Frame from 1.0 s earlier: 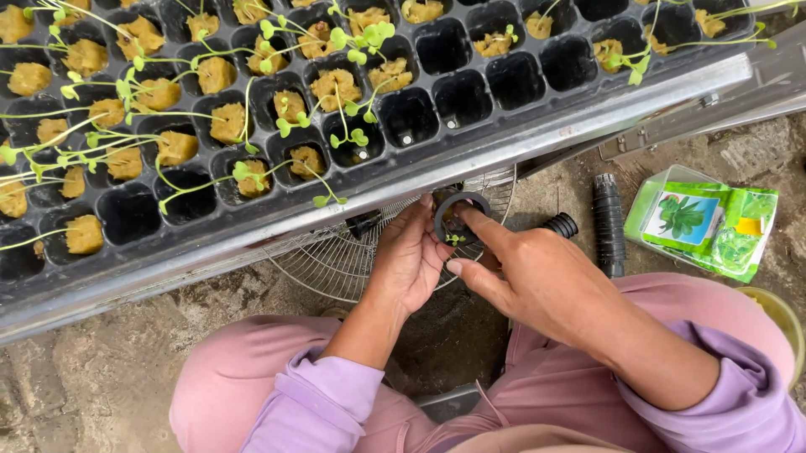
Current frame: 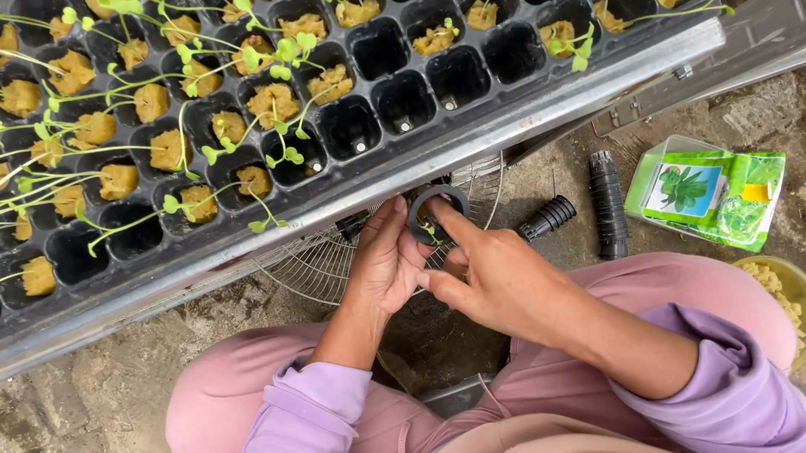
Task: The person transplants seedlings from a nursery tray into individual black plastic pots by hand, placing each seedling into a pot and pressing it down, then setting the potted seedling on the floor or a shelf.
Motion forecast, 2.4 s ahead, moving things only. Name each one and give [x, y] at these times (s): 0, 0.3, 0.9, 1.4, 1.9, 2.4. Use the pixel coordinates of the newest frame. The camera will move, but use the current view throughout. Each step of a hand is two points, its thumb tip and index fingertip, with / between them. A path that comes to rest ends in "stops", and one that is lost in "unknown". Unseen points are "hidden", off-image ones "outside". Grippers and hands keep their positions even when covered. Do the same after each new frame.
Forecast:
black plastic net pot: [438, 215] [435, 224] [433, 230] stops
small green seedling in rockwool plug: [431, 228] [426, 232] [427, 241] stops
left hand: [398, 202]/[416, 189] [401, 204]/[418, 188] [395, 204]/[420, 198] [398, 201]/[416, 205] [405, 205]/[422, 207] [408, 203]/[421, 209]
right hand: [431, 285]/[430, 201] [432, 279]/[435, 210] [439, 290]/[435, 218] [450, 277]/[431, 223] [444, 278]/[446, 232] [448, 274]/[443, 228]

